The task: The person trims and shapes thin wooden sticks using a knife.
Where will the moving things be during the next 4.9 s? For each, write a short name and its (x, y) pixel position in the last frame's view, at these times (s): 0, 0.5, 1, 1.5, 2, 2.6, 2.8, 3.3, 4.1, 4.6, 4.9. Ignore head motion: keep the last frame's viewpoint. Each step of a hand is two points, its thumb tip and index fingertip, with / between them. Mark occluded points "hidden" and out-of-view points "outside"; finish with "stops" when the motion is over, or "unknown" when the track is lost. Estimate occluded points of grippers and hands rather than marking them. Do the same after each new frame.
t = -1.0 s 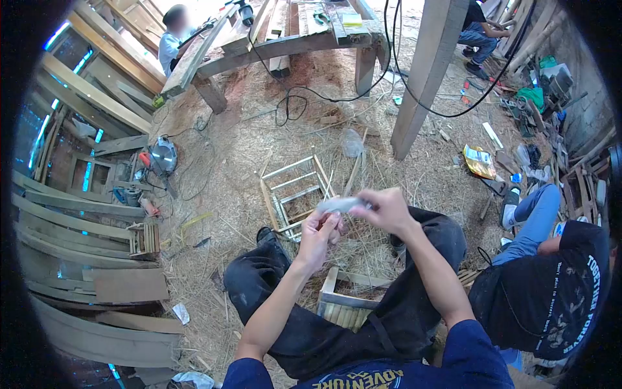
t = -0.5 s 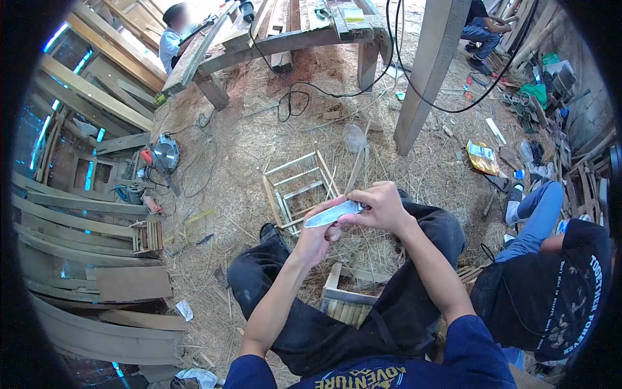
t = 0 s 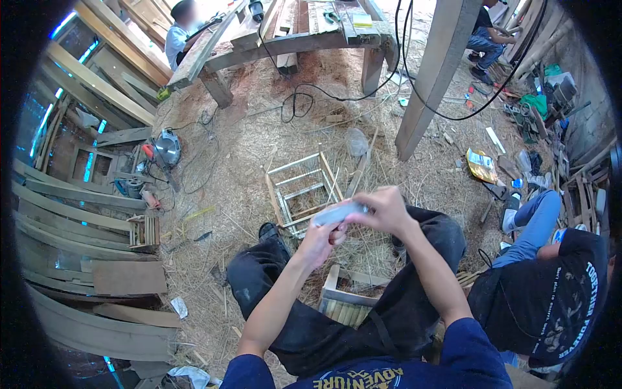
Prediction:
broad-bladed steel knife: (346, 209) (365, 175) (373, 175) (363, 195) (367, 193) (378, 166) (385, 157) (356, 201) (345, 210) (350, 212) (352, 215)
right hand: (348, 219)/(358, 204) (360, 184)/(372, 176) (370, 187)/(385, 173) (362, 202)/(377, 189) (364, 200)/(381, 189) (373, 178)/(392, 172) (380, 169)/(399, 168) (357, 203)/(374, 194) (344, 223)/(354, 203) (349, 225)/(353, 201) (352, 228)/(357, 204)

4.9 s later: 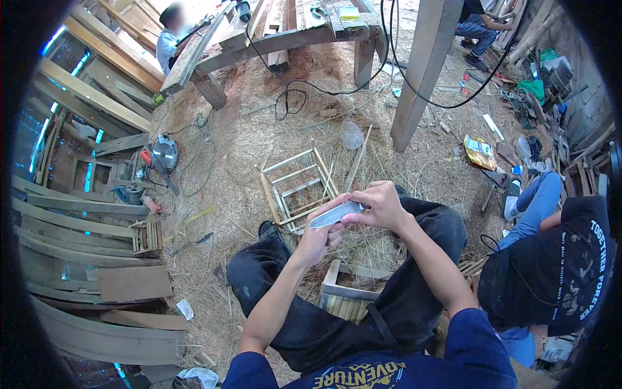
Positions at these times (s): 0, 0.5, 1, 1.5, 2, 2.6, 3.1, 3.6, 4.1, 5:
broad-bladed steel knife: (344, 210) (351, 197) (343, 206) (348, 204) (351, 203) (348, 194) (361, 179) (349, 199) (354, 192) (356, 196)
right hand: (344, 222)/(349, 199) (348, 208)/(359, 192) (343, 220)/(347, 195) (347, 214)/(354, 194) (350, 215)/(359, 194) (346, 205)/(355, 187) (355, 193)/(367, 177) (349, 212)/(360, 192) (352, 201)/(368, 187) (356, 207)/(371, 191)

